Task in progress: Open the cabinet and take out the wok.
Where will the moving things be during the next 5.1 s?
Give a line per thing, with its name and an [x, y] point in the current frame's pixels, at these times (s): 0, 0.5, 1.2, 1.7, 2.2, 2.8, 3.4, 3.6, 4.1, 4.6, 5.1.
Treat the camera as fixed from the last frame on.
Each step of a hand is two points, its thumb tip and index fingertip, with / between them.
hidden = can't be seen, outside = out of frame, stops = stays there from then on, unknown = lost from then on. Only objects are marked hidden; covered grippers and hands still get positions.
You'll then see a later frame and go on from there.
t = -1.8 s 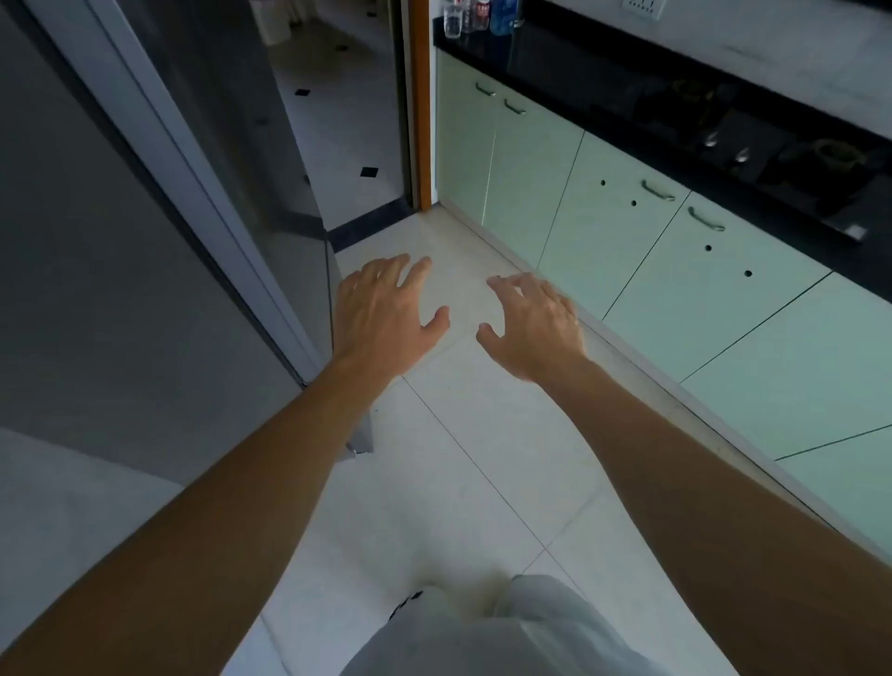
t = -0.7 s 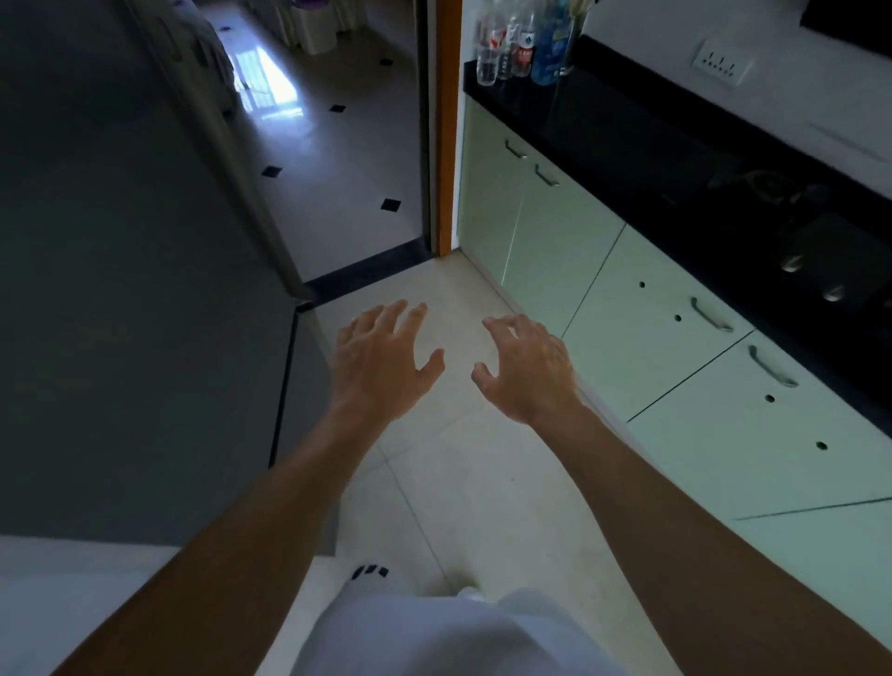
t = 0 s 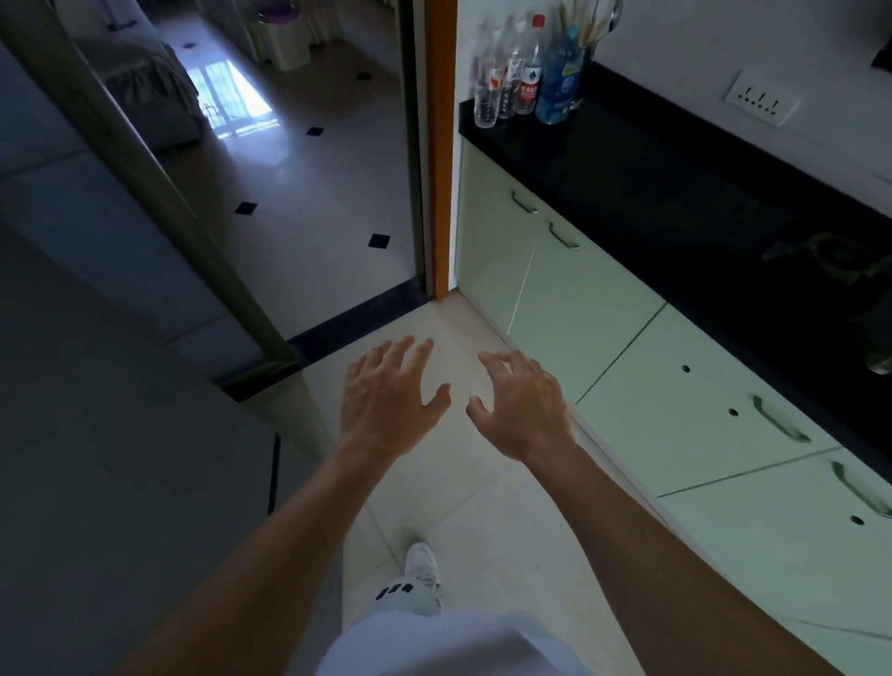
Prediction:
pale green cabinet door: [496, 238] [496, 238] [496, 238] [496, 238] [496, 238] [500, 241] [477, 224] [461, 214] [448, 210] [444, 210] [427, 210]
pale green cabinet door: [577, 301] [577, 301] [577, 301] [577, 301] [577, 301] [584, 303] [575, 314] [567, 320] [567, 345] [571, 357] [592, 384]
left hand: [447, 385]/[423, 339] [436, 275]/[420, 242] [497, 160]/[486, 143] [516, 143]/[516, 134] [509, 177]/[516, 179] [512, 219]/[527, 207] [463, 232]/[478, 220] [452, 230]/[453, 220] [424, 213]/[444, 184] [440, 242]/[458, 228] [399, 227]/[412, 216]
right hand: [469, 397]/[483, 353] [454, 296]/[470, 270] [515, 180]/[526, 168] [534, 183]/[550, 176] [528, 210]/[550, 213] [532, 238]/[555, 236] [504, 276]/[524, 268] [492, 279]/[518, 289] [514, 319]/[549, 316] [499, 323]/[533, 314] [518, 349]/[554, 343]

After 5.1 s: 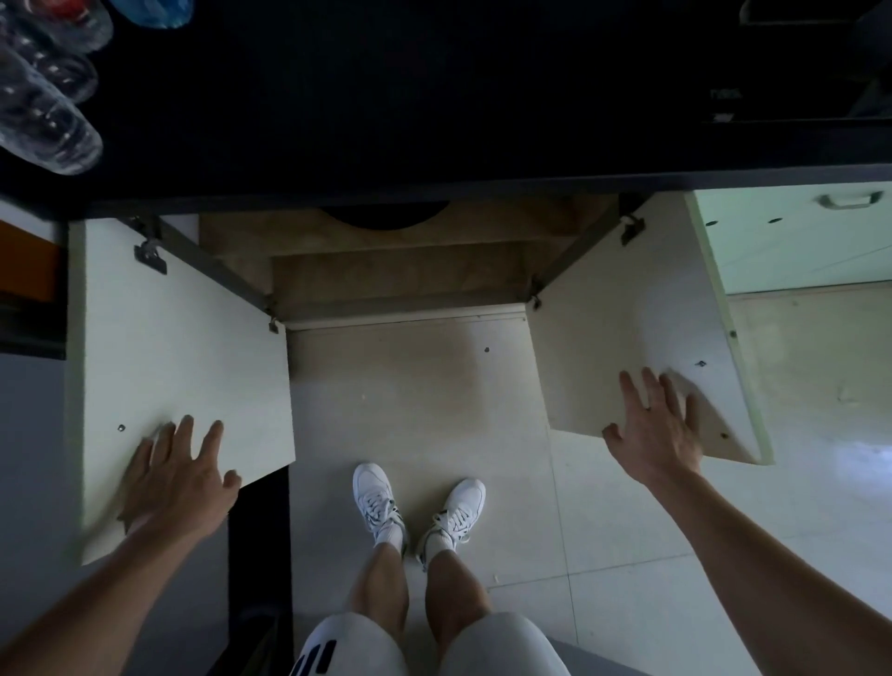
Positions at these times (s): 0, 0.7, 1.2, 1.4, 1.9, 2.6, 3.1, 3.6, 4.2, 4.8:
pale green cabinet door: [644, 334] [655, 320] stops
black wok with long handle: [383, 215] [383, 215] [383, 215] [383, 215] [403, 193] [413, 194] [420, 204] [417, 213] [428, 297] [450, 389]
left hand: [227, 483]/[205, 434] [403, 366]/[399, 324] [490, 284]/[495, 240] [518, 258]/[522, 204] [507, 246]/[519, 197] [453, 244]/[460, 249] [453, 278]/[461, 277] [451, 288]/[456, 287] [459, 416]/[464, 409] [485, 594]/[491, 575]
right hand: [609, 426]/[629, 370] [540, 354]/[563, 308] [532, 255]/[551, 223] [538, 215]/[559, 181] [525, 210]/[532, 202] [453, 277]/[456, 284] [434, 296]/[429, 300] [434, 300]/[432, 324] [435, 431]/[434, 462] [450, 615]/[450, 662]

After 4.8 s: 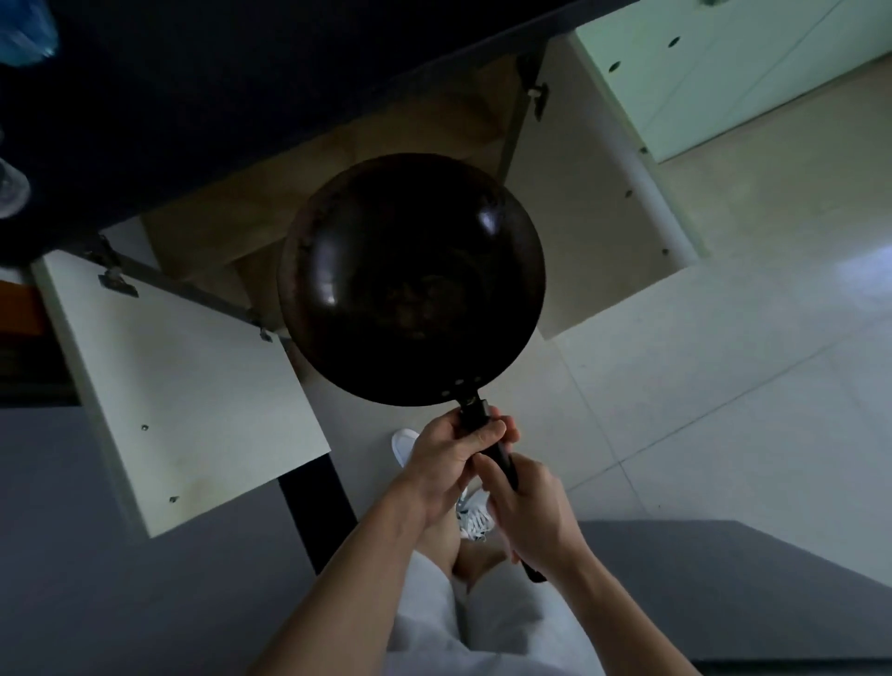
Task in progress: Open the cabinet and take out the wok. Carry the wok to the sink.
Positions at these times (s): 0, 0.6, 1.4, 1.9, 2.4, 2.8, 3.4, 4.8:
black wok with long handle: [411, 279] [557, 178] outside outside outside outside outside outside
left hand: [501, 431]/[502, 417] [628, 452]/[623, 430] outside outside outside outside outside outside
right hand: [477, 457]/[492, 497] [575, 489]/[579, 544] [882, 206]/[790, 261] outside outside outside outside outside

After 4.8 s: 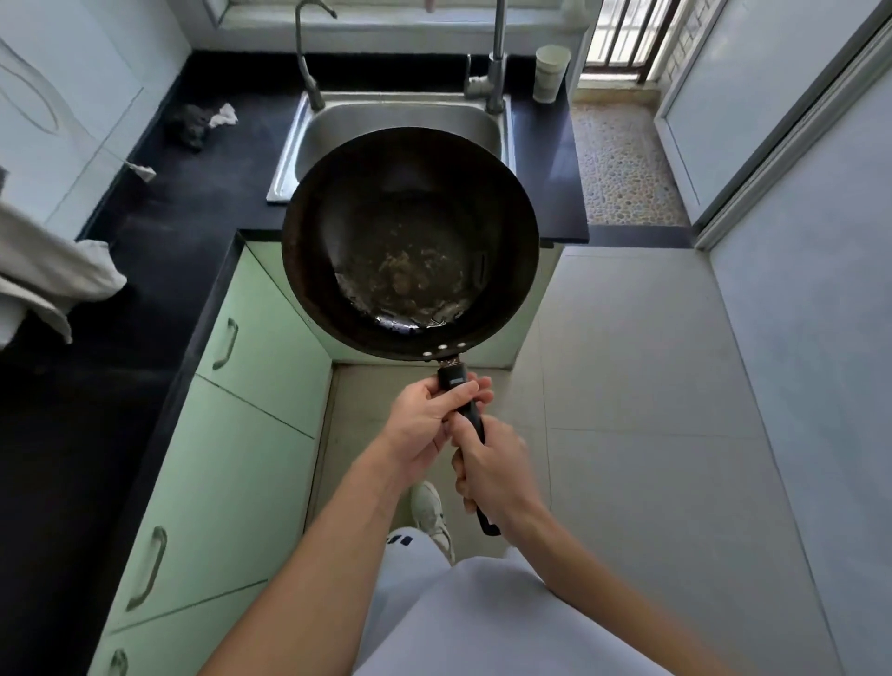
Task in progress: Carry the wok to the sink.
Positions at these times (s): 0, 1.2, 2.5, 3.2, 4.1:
black wok with long handle: [411, 244] [405, 78] [389, 118] [390, 120] [396, 121]
left hand: [474, 388]/[478, 381] [446, 167]/[451, 174] [398, 187]/[408, 203] [404, 190]/[410, 205] [405, 190]/[408, 197]
right hand: [452, 416]/[453, 452] [437, 179]/[434, 198] [388, 195]/[376, 203] [389, 201]/[381, 213] [461, 86]/[473, 72]

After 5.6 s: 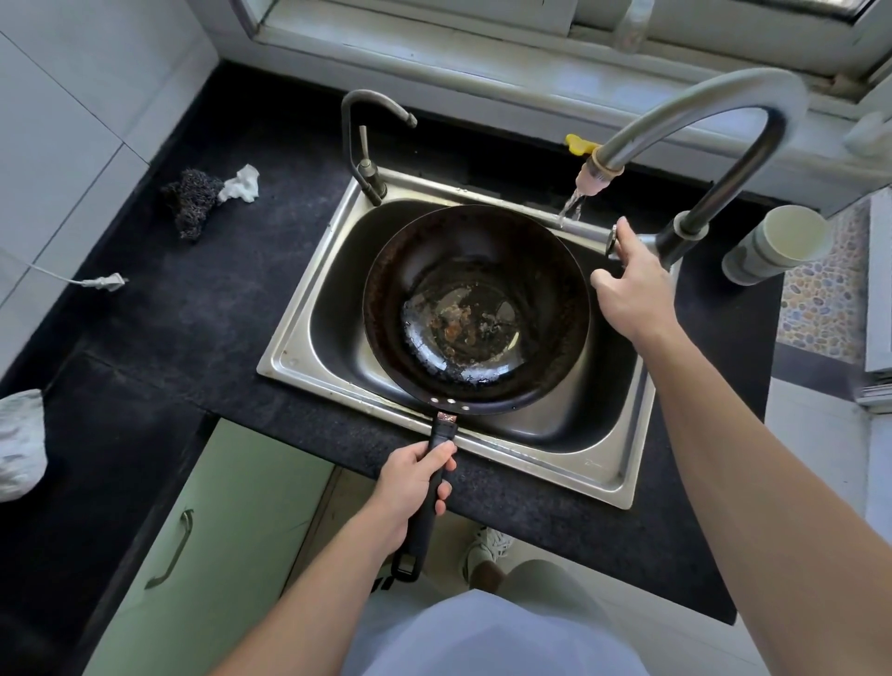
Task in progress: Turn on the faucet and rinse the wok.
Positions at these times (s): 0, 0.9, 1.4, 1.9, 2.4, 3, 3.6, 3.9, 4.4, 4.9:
black wok with long handle: [475, 308] [476, 309] [478, 311] [468, 315] [462, 314] [463, 315] [459, 314] [458, 313] [456, 306] [446, 301]
right hand: [601, 276]/[624, 222] [599, 278]/[625, 224] [584, 276]/[625, 231] [492, 464]/[519, 426] [443, 491]/[443, 513] [530, 379]/[530, 409] [422, 483]/[412, 490] [423, 469]/[414, 494] [433, 479]/[414, 513] [435, 468]/[419, 499]

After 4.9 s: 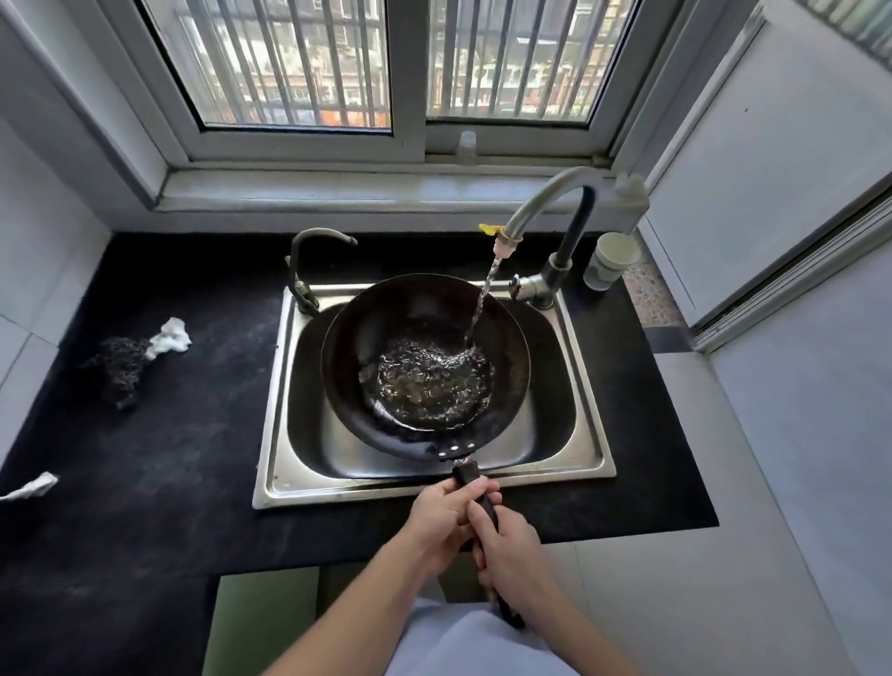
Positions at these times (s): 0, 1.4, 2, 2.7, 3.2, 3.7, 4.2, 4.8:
black wok with long handle: [425, 367] [401, 382] [410, 362] [436, 377] [413, 392] [444, 374] [461, 378] [453, 378]
left hand: [486, 484]/[498, 490] [487, 501]/[488, 501] [496, 478]/[495, 477] [514, 494]/[515, 496] [494, 505]/[494, 502] [521, 487]/[525, 485] [533, 493]/[538, 490] [526, 490]/[534, 485]
right hand: [472, 507]/[471, 541] [463, 532]/[472, 556] [476, 518]/[477, 523] [492, 523]/[497, 542] [478, 529]/[485, 554] [504, 508]/[506, 521] [522, 518]/[525, 523] [514, 513]/[519, 512]

